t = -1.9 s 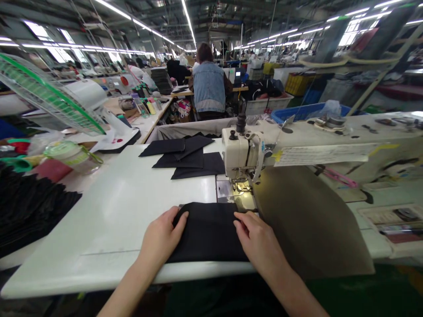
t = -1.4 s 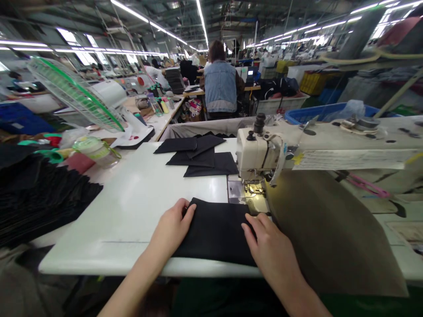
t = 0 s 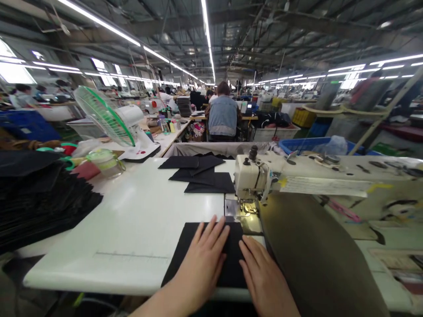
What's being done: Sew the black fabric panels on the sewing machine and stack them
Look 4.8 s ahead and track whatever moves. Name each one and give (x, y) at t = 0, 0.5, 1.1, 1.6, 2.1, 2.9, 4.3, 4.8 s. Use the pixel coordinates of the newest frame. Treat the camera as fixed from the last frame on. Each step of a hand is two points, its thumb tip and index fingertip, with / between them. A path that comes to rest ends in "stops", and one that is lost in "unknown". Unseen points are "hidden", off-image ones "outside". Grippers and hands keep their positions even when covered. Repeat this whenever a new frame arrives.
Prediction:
black fabric panel with olive backing: (208, 255) (211, 226) (213, 223) (215, 221) (215, 209) (212, 193) (205, 225) (214, 230)
left hand: (219, 251)/(229, 228) (233, 238)/(244, 221) (233, 236)/(244, 220) (231, 252)/(248, 243) (236, 251)/(246, 235) (235, 216)/(242, 207) (193, 231)/(210, 214) (236, 240)/(244, 221)
right hand: (244, 260)/(238, 242) (243, 246)/(239, 234) (244, 247)/(241, 232) (244, 261)/(244, 241) (243, 254)/(243, 234) (242, 250)/(242, 231) (245, 255)/(241, 232) (241, 252)/(240, 235)

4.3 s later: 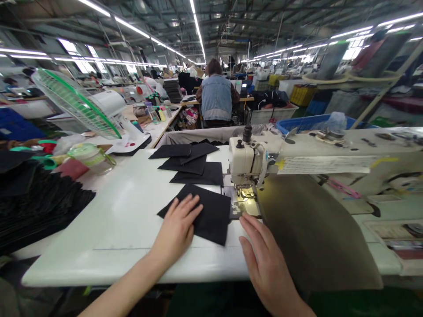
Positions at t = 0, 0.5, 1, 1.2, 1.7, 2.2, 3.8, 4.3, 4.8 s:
black fabric panel with olive backing: (202, 214) (211, 218) (211, 211) (211, 211) (212, 209) (212, 209) (205, 185) (205, 183) (212, 181)
black fabric panel with olive backing: (314, 229) (314, 229) (314, 229) (314, 229) (314, 229) (314, 229) (313, 220) (298, 233) (277, 253)
left hand: (189, 221)/(206, 204) (234, 226)/(241, 207) (234, 221)/(241, 203) (234, 220)/(241, 203) (233, 219)/(241, 202) (236, 249)/(248, 236) (232, 205)/(239, 194) (232, 202)/(239, 191) (243, 279)/(259, 243)
right hand: (242, 241)/(238, 219) (239, 237)/(238, 221) (237, 235)/(238, 218) (237, 235)/(238, 218) (237, 234)/(237, 217) (306, 288)/(298, 257) (334, 258)/(339, 261) unknown

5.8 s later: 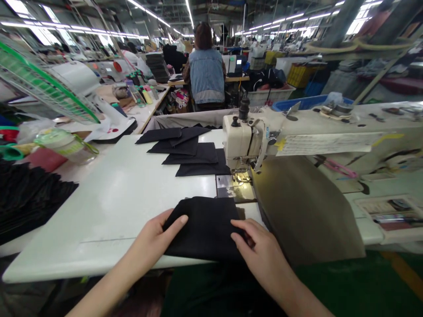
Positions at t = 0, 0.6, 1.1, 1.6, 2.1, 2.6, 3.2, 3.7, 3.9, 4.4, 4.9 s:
black fabric panel with olive backing: (205, 227) (206, 230) (208, 230) (209, 231) (210, 232) (207, 236) (209, 237) (205, 216) (204, 210) (203, 199) (204, 196)
left hand: (189, 216)/(188, 220) (190, 216)/(187, 220) (190, 215)/(186, 220) (191, 215)/(186, 221) (191, 216)/(188, 222) (182, 208)/(177, 218) (185, 219)/(200, 208) (215, 222)/(220, 201) (229, 220)/(233, 197) unknown
right hand: (236, 234)/(229, 224) (241, 227)/(233, 223) (244, 228)/(234, 224) (245, 228)/(235, 222) (244, 227)/(235, 222) (241, 229)/(236, 227) (240, 236)/(229, 226) (231, 219)/(225, 206) (234, 216)/(229, 203) (232, 214)/(232, 199) (231, 213)/(232, 197)

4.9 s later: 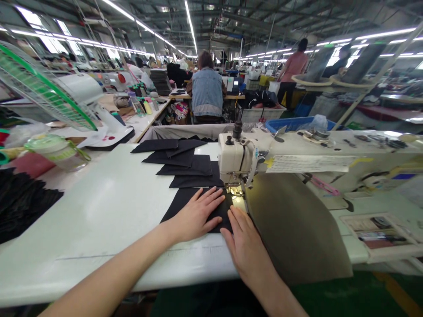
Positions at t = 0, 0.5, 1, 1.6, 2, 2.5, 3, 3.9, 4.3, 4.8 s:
black fabric panel with olive backing: (197, 210) (197, 207) (196, 194) (193, 179) (191, 178) (187, 181) (192, 223) (199, 210) (199, 210) (200, 205)
left hand: (221, 219)/(227, 198) (222, 251)/(236, 233) (219, 217)/(230, 206) (218, 201)/(227, 193) (216, 196)/(220, 184) (178, 174)/(180, 164) (208, 229)/(214, 213) (221, 216)/(227, 198) (225, 250)/(238, 235) (226, 243)/(238, 229)
right hand: (224, 228)/(225, 211) (229, 250)/(230, 228) (224, 227)/(228, 212) (225, 233)/(228, 215) (224, 234)/(228, 217) (226, 237)/(227, 221) (219, 241)/(218, 224) (224, 229)/(223, 212) (254, 272)/(250, 254) (305, 291)/(291, 277)

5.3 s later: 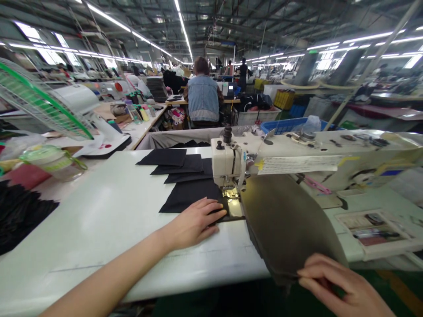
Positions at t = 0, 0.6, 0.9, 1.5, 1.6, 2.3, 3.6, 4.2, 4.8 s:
black fabric panel with olive backing: (193, 197) (190, 186) stops
black fabric panel with olive backing: (290, 225) (287, 215) (278, 226) (253, 256) (242, 254) (199, 239) (196, 239) (194, 219) (195, 217)
left hand: (219, 229)/(230, 214) (219, 208)/(225, 198) (218, 207)/(224, 196) (219, 288)/(239, 278) (204, 279)/(223, 268) (175, 231)/(170, 242) (169, 221)/(165, 225) (214, 222)/(224, 208) (214, 219)/(224, 205)
right hand: (301, 277)/(302, 284) (321, 250)/(312, 244) unknown

